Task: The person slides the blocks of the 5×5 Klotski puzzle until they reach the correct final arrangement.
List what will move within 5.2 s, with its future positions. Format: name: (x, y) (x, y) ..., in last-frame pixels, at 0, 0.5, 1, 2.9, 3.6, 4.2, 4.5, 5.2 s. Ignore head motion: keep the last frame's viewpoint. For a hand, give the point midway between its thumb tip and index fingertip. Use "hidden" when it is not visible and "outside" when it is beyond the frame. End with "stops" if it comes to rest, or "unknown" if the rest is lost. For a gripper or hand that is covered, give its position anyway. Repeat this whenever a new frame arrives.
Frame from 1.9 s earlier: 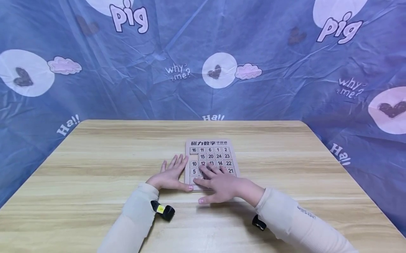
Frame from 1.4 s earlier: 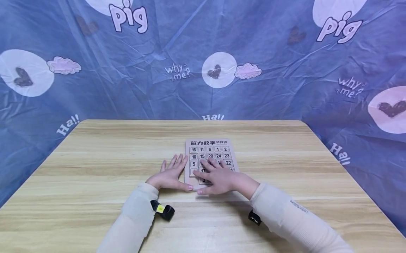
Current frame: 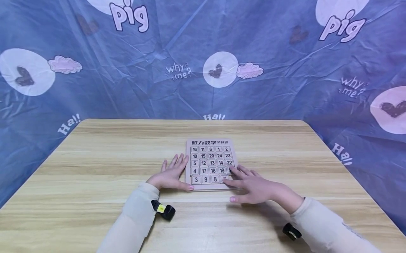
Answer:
number tile 10: (195, 156) (195, 156) (195, 156) hidden (203, 156) stops
number tile 3: (197, 180) (195, 180) (195, 180) (195, 180) (195, 180) (195, 176) (195, 175) (195, 171)
number tile 21: (231, 170) (231, 170) (231, 170) (233, 179) hidden hidden hidden hidden
number tile 22: (229, 162) (229, 163) (230, 163) hidden hidden (233, 175) stops
number tile 15: (203, 156) (203, 156) (203, 156) hidden (211, 156) stops
right hand: (231, 192) (229, 175) (231, 166) unknown

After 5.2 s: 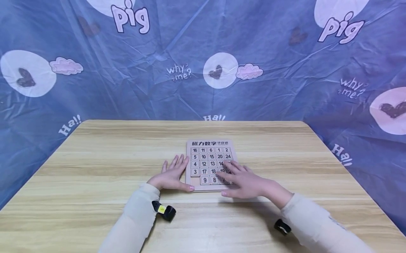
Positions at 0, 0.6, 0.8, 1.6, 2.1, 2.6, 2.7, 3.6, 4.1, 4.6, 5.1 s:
number tile 10: (204, 157) (204, 157) (204, 157) (204, 157) (204, 157) (204, 157) (204, 157) (209, 157) stops
number tile 5: (195, 157) (195, 157) (195, 157) (195, 157) (195, 157) (195, 157) (195, 157) (201, 157) stops
number tile 9: (205, 181) (202, 180) (197, 180) (196, 180) (196, 180) (196, 180) (196, 180) (196, 180) (196, 180) (196, 180) hidden
number tile 8: (214, 180) (212, 180) (207, 180) stops
number tile 7: (224, 180) (221, 180) (216, 180) stops
number tile 23: (230, 163) (230, 163) (230, 163) (230, 164) (230, 167) (231, 171) stops
right hand: (223, 184) (241, 190) (237, 190) (231, 164) (232, 167) (233, 171) (233, 171) unknown

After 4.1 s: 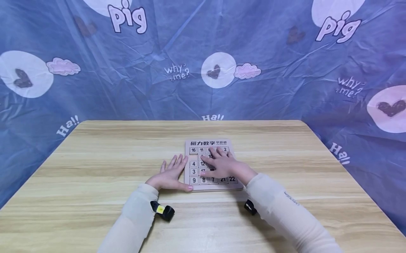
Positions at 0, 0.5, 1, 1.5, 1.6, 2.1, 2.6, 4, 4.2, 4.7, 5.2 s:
number tile 4: (193, 164) (193, 164) (195, 162) (197, 158) stops
number tile 9: (194, 181) (194, 181) hidden hidden hidden (194, 171) stops
number tile 8: (204, 180) (204, 180) (204, 180) (204, 180) (204, 180) (204, 180) (202, 180) (194, 180) stops
number tile 7: (213, 180) (213, 180) (213, 180) (213, 180) (213, 180) (213, 180) (211, 180) (204, 179) stops
number tile 21: (223, 180) hidden hidden hidden hidden hidden (220, 179) (213, 179) stops
number tile 22: (232, 179) hidden hidden hidden hidden hidden (230, 179) (222, 179) stops
number tile 23: (230, 171) (230, 171) (230, 171) (230, 171) (230, 171) (230, 171) (230, 171) (230, 171) (231, 175) (232, 179) (232, 179)
number tile 20: (222, 157) (222, 157) (222, 157) (222, 157) (222, 157) (222, 157) (222, 157) (227, 156) (228, 159) (230, 163) hidden
right hand: (204, 166) (200, 178) unknown

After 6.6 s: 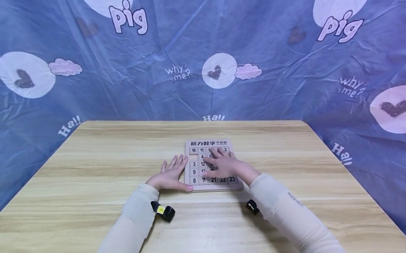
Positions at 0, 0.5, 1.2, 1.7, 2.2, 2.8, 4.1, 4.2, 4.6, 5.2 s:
number tile 8: (194, 181) (194, 181) (194, 175) (194, 172) stops
number tile 7: (204, 180) (204, 180) (204, 180) (204, 180) (204, 180) (197, 180) stops
number tile 21: (213, 180) (213, 180) (213, 180) (213, 180) (213, 180) (205, 180) stops
number tile 22: (223, 180) (223, 180) (223, 180) (223, 180) (223, 180) (215, 180) stops
number tile 23: (232, 179) hidden hidden hidden (232, 179) (224, 180) stops
number tile 24: (230, 171) (230, 171) (230, 171) (230, 171) (230, 171) (230, 171) (230, 173) (231, 175) (232, 180) (232, 180)
number tile 15: (223, 156) (223, 156) (223, 156) (223, 156) (223, 156) (223, 156) (228, 159) (228, 161) (229, 164) hidden

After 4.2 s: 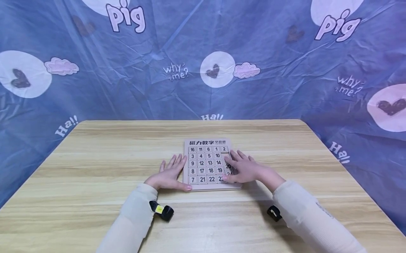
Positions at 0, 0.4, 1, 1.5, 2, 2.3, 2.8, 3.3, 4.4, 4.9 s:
number tile 7: (193, 180) (193, 180) (193, 180) (193, 180) (193, 180) (193, 180) (193, 180) (192, 176) (193, 171) (193, 171)
right hand: (228, 169) (229, 173) (205, 168) unknown

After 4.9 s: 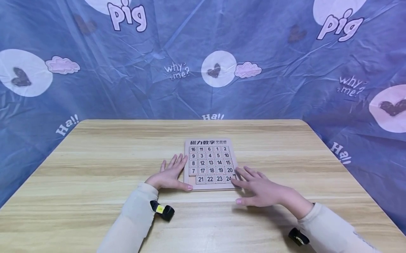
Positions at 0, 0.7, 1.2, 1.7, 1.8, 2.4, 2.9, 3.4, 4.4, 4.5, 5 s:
number tile 3: (202, 156) (202, 156) (202, 156) (202, 156) (202, 156) (202, 156) (202, 156) hidden hidden (210, 156) (210, 156)
number tile 9: (193, 156) (193, 156) (193, 156) (193, 156) (193, 156) (193, 156) hidden hidden (202, 156) stops
number tile 20: (230, 170) (230, 170) hidden hidden hidden hidden hidden (232, 178) stops
number tile 15: (228, 162) (228, 162) (228, 162) (229, 166) (229, 167) (230, 170) stops
right hand: (238, 192) (229, 181) (229, 163) unknown

